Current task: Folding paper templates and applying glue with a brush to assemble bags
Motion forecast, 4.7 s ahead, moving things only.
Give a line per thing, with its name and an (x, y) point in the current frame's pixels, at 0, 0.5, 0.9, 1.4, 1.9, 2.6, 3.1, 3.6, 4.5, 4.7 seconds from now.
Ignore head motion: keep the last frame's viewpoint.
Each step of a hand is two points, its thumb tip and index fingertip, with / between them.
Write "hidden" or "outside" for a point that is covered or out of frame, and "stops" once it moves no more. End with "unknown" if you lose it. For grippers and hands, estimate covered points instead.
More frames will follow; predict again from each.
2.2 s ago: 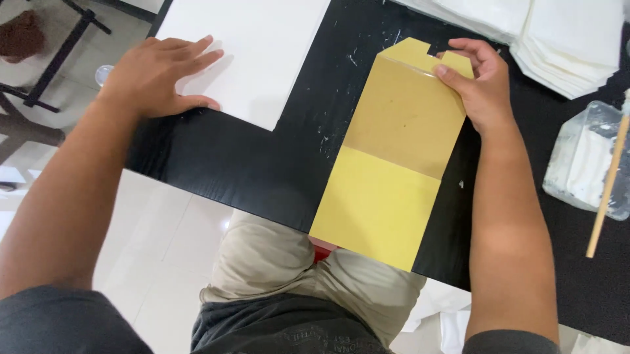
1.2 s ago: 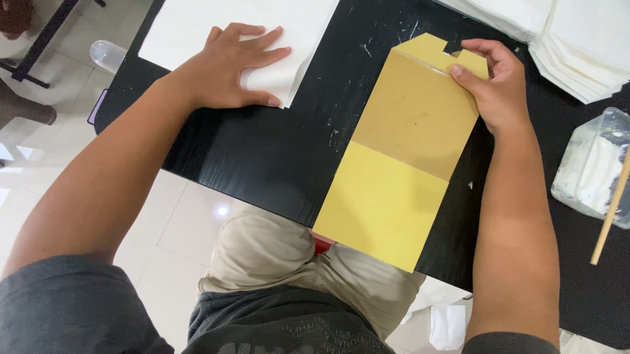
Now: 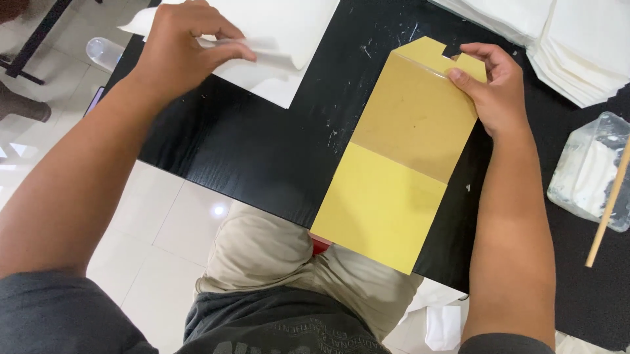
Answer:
yellow cardboard template: (404, 152) (404, 152) (404, 152) (404, 152) (404, 152) (404, 152) (404, 152) (404, 152) (404, 152) (381, 167)
white paper sheet: (251, 22) (253, 11) outside (255, 36) (227, 258) (468, 221) (510, 118) (464, 93) (448, 91) (450, 89)
left hand: (256, 53)/(243, 46) (246, 31)/(228, 33) outside/(219, 9) (155, 114)/(162, 81) outside/(71, 255) outside (362, 80)/(344, 53) (345, 52)/(334, 20) (399, 81)/(429, 72) (421, 98)/(449, 89)
right hand: (449, 71)/(460, 50) (448, 71)/(458, 51) (445, 68)/(455, 52) (426, 79)/(456, 23) (372, 87)/(398, 22) (605, 180)/outside (612, 127)/(619, 125) (560, 102)/outside (493, 118)/(505, 96) (497, 115)/(507, 94)

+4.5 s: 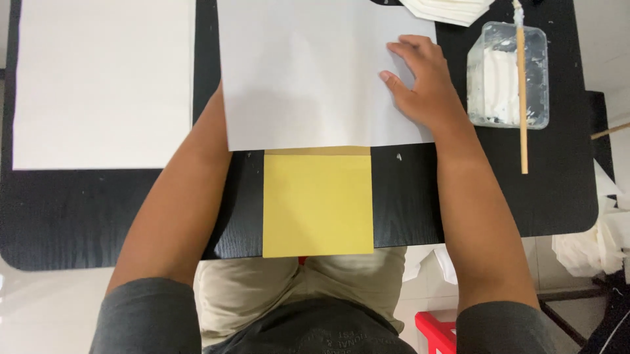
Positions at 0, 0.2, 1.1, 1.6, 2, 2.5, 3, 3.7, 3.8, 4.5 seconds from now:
yellow cardboard template: (317, 157) (318, 155) (336, 233) (335, 234) (337, 233) (317, 145) (321, 141) stops
white paper sheet: (325, 71) (325, 69) (359, 74) (333, 72) (321, 73) stops
left hand: (269, 86)/(298, 62) (298, 91)/(323, 70) (387, 167)/(399, 168) (393, 167)/(400, 170) (393, 165)/(401, 168) (295, 53)/(298, 49) (303, 53)/(307, 55) (301, 51)/(307, 52) (301, 51)/(306, 53) (297, 48)/(302, 61)
right hand: (385, 74)/(388, 47) (387, 70)/(389, 45) (391, 47)/(387, 33) (383, 71)/(373, 54) (384, 73)/(376, 54) (398, 63)/(392, 43) (390, 65)/(385, 42) (382, 67)/(384, 41) (382, 68)/(383, 42) (374, 71)/(383, 41)

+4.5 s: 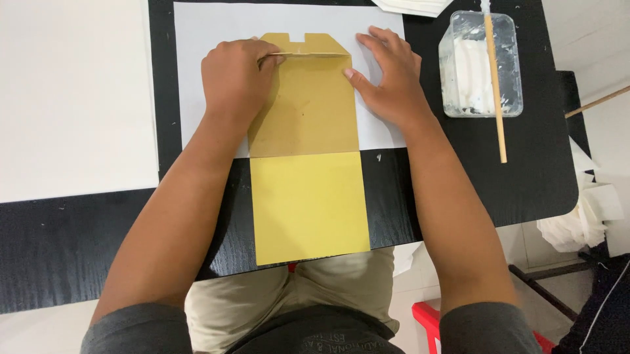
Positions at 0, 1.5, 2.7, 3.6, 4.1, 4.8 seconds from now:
left hand: (267, 52)/(274, 65) (260, 56)/(277, 56) (311, 96)/(307, 54) (312, 100)/(304, 59) (313, 101)/(301, 61) (313, 100)/(306, 62)
right hand: (349, 71)/(355, 39) (351, 71)/(355, 41) (368, 66)/(382, 33) (389, 68)/(405, 54) (389, 78)/(410, 52) (392, 43)/(413, 27)

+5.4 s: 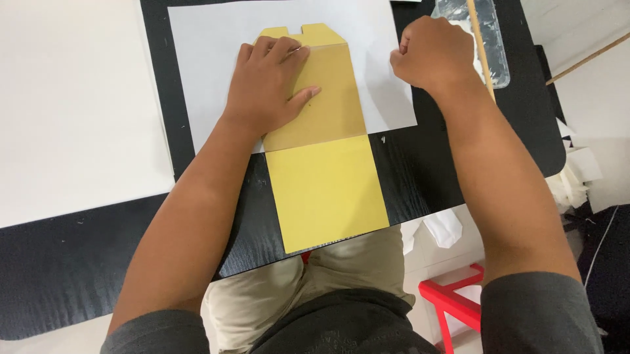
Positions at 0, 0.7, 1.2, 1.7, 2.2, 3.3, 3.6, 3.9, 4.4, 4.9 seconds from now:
white paper sheet: (291, 71) (264, 76) (263, 74) (277, 78) stops
left hand: (316, 89)/(303, 57) (290, 74)/(301, 62) (297, 68)/(285, 48) (324, 101)/(291, 32) (321, 100)/(294, 36) (330, 111)/(311, 51) stops
right hand: (402, 55)/(412, 68) (309, 58)/(317, 59) (301, 36)/(305, 51) (346, 57)/(345, 62) (345, 167)/(358, 125) (444, 179)/(463, 149) (410, 176)/(402, 148) (403, 197)/(399, 170) (399, 227)/(404, 230) (393, 238)/(396, 237)

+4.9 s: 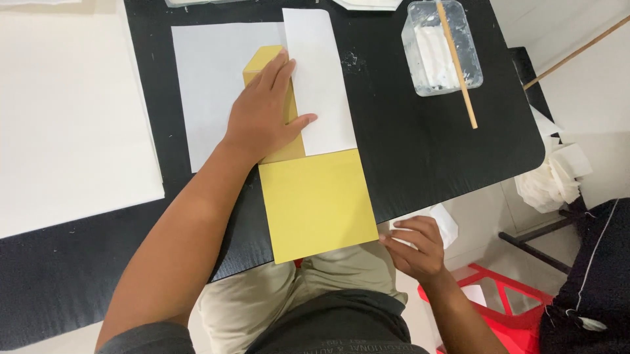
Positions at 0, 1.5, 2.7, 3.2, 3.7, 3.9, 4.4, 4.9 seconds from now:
left hand: (313, 117)/(292, 61) (312, 117)/(293, 62) (309, 115)/(291, 61) (309, 116)/(293, 62) (307, 115)/(292, 62) (307, 116)/(294, 60) (309, 117)/(313, 104) (310, 116)/(311, 102)
right hand: (379, 237)/(382, 235) (322, 299)/(323, 302) (345, 179)/(352, 144) stops

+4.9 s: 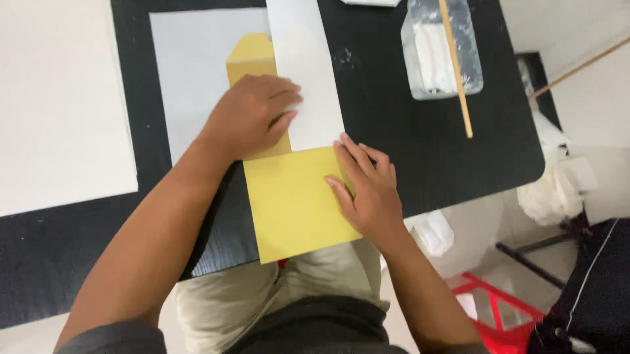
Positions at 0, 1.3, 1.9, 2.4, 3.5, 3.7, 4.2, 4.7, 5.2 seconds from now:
left hand: (294, 114)/(298, 100) (346, 67)/(329, 24) (320, 162)/(335, 130) (313, 172)/(325, 140) (315, 170)/(322, 139) (316, 171)/(323, 144) (251, 118)/(242, 132) (210, 109)/(175, 60) (209, 106)/(174, 58)
right hand: (330, 183)/(336, 148) (332, 180)/(338, 146) (343, 175)/(336, 148) (327, 115)/(320, 87) (280, 58)/(278, 21) (279, 59)/(276, 26) stops

